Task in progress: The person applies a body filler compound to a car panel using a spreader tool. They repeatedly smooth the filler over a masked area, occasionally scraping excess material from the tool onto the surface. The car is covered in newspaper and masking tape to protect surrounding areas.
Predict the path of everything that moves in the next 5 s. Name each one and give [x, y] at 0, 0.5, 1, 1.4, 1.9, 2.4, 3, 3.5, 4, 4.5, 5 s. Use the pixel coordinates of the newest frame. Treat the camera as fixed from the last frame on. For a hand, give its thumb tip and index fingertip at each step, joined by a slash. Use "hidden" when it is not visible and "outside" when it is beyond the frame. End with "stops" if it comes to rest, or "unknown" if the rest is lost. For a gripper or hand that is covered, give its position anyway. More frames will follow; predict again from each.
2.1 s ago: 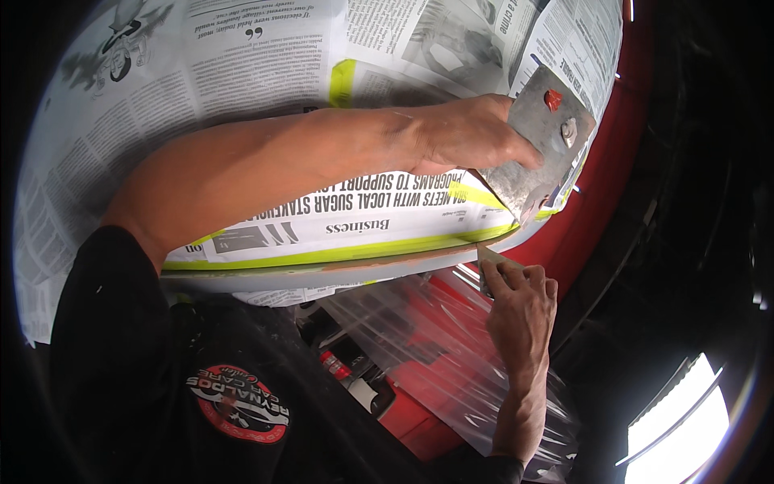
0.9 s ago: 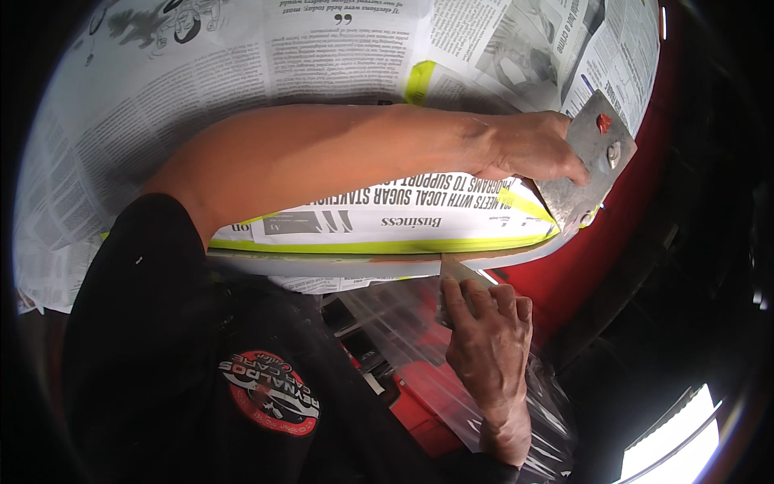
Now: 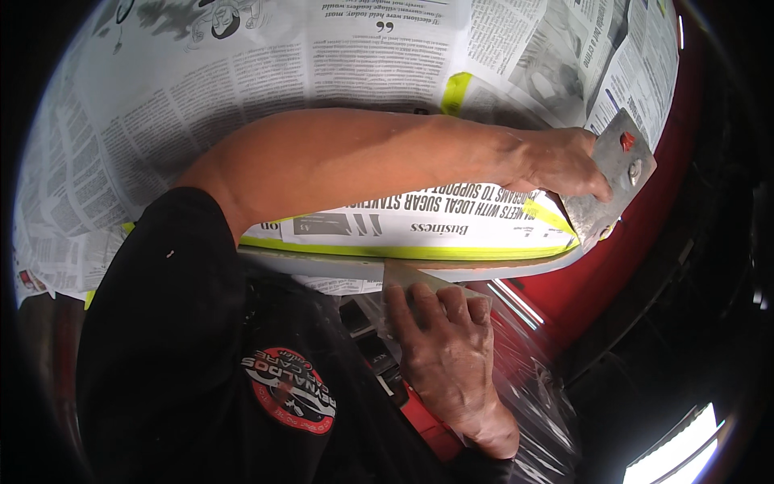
metal mixing plate with red and white filler blobs: [613, 173] [603, 180] [606, 175] [598, 163] [586, 189] [596, 155] [597, 153] [591, 172] [592, 181] [596, 183] [598, 185]
flat metal filler spreader: [426, 295] [632, 303] [574, 300] [531, 291] [548, 285] [532, 283] [527, 288] [502, 328] [511, 309] [417, 319] [405, 324]
left hand: [608, 205]/[618, 197] [610, 192]/[617, 175] [612, 172]/[618, 165] [605, 166]/[605, 155] [592, 192]/[590, 190] [602, 152]/[601, 153] [604, 151]/[603, 151] [599, 178]/[598, 175] [599, 189]/[608, 180] [604, 192]/[615, 177] [607, 195]/[618, 178]
right hand: [417, 333]/[403, 290] [603, 325]/[630, 301] [562, 316]/[583, 281] [508, 304]/[530, 270] [520, 308]/[556, 285] [508, 295]/[535, 254] [508, 315]/[541, 270] [477, 352]/[515, 310] [479, 325]/[510, 282] [389, 324]/[397, 287] [380, 335]/[384, 291]

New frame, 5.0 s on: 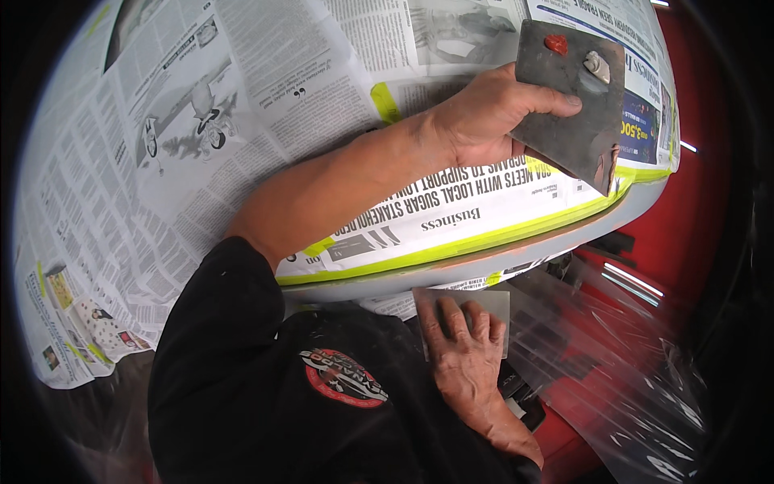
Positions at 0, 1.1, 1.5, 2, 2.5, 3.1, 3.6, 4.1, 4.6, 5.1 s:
metal mixing plate with red and white filler blobs: [571, 103] [584, 136] [592, 151] [636, 40] [608, 191] [434, 251] [457, 230] [379, 70] [365, 70] [363, 73]
flat metal filler spreader: [462, 323] [594, 289] [631, 259] [655, 266] [538, 293] [539, 295] [538, 302] [466, 331] [410, 317] [394, 304]
left hand: [578, 105]/[593, 83] [583, 162]/[605, 134] [579, 187]/[603, 161] [627, 121]/[633, 101] [537, 258]/[601, 205] [431, 296]/[464, 239] [435, 280]/[461, 235] [367, 102]/[391, 51] [369, 111]/[398, 69] [370, 111]/[397, 75]
right hand: [443, 339]/[430, 295] [560, 307]/[576, 295] [602, 270]/[614, 235] [648, 281]/[649, 241] [539, 288]/[535, 257] [513, 315]/[501, 306] [514, 325]/[490, 291] [479, 361]/[457, 318] [404, 346]/[382, 308] [398, 328]/[363, 294]

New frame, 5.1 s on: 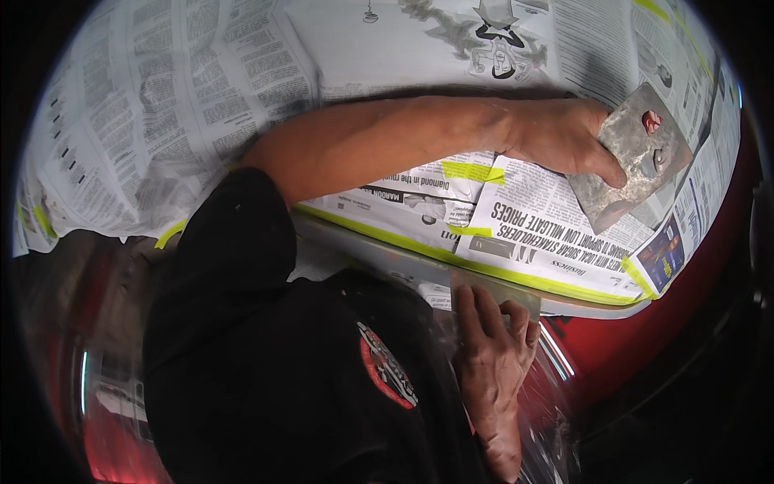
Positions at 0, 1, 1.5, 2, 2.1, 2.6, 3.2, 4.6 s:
flat metal filler spreader: [493, 312] [527, 326] [505, 317] [476, 304] [476, 304] [461, 304] [456, 317] [508, 321]
right hand: [478, 332]/[470, 292] [507, 354]/[504, 308] [488, 340]/[483, 298] [455, 321]/[448, 283] [455, 326]/[448, 288] [435, 319]/[435, 279] [430, 321]/[428, 291] [484, 340]/[481, 298]

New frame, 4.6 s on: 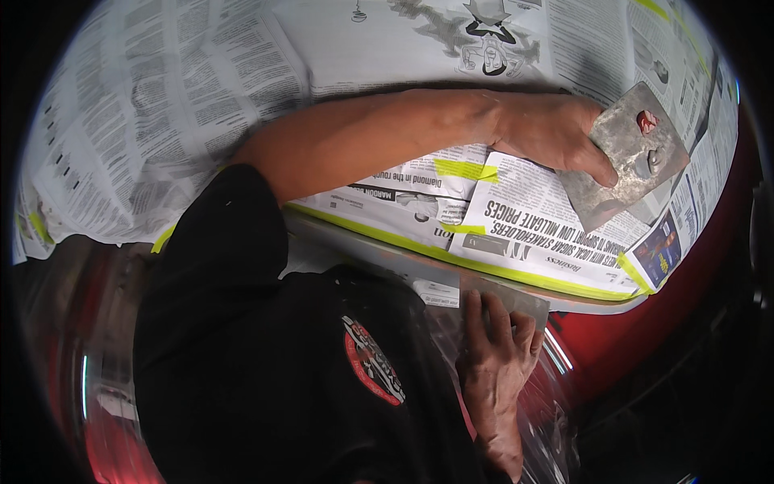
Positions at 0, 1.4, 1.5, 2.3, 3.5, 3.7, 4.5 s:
flat metal filler spreader: [503, 318] [493, 312] [493, 312] [512, 327] [437, 300] [436, 299] [473, 308]
left hand: [612, 191]/[632, 178] [610, 191]/[630, 180] [610, 190]/[630, 180] [612, 189]/[633, 176] [619, 172]/[635, 163] stops
right hand: [479, 338]/[476, 296] [478, 347]/[467, 301] [476, 344]/[468, 300] [504, 354]/[510, 314] [454, 323]/[432, 285] [459, 318]/[431, 281] [480, 334]/[466, 291]

